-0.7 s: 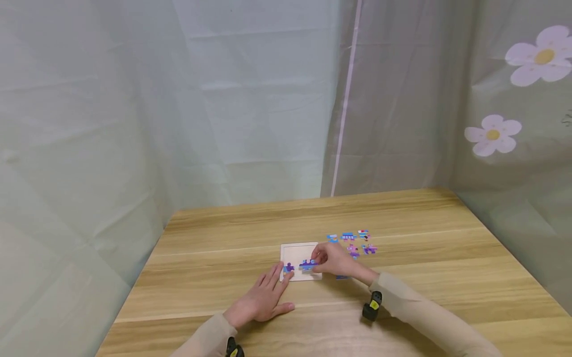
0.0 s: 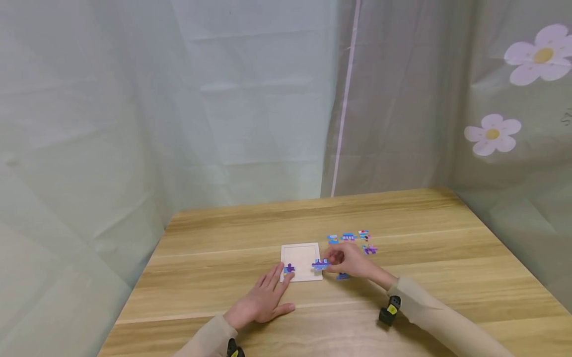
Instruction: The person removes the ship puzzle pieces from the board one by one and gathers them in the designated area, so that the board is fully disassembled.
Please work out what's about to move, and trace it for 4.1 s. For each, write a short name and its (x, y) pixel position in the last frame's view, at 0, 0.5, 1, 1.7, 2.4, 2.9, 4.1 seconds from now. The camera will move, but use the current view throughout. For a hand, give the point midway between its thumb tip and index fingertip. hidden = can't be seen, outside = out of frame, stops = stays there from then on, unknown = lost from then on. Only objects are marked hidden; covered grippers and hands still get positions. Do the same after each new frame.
wide purple and blue puzzle piece: (320, 265) (331, 268) (352, 269) (359, 270) stops
right hand: (316, 267) (327, 271) (348, 271) (353, 273) (346, 268) (331, 266) (303, 268)

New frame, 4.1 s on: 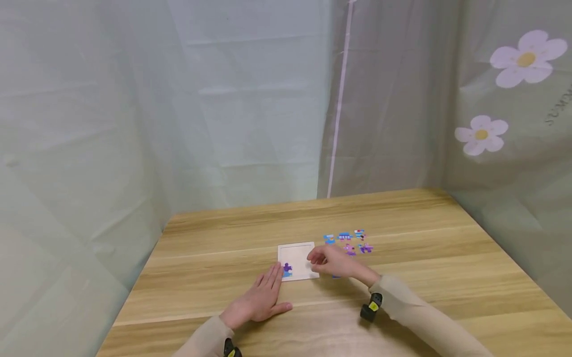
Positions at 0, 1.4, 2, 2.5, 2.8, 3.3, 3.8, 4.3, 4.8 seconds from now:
blue and purple corner puzzle piece: (287, 270) (287, 270) (287, 268) (297, 264) (303, 264) (311, 260) (324, 258) (335, 256) (347, 259)
right hand: (300, 266) (282, 272) (280, 267) (290, 263) (296, 262) (305, 259) (316, 257) (327, 254) (339, 257)

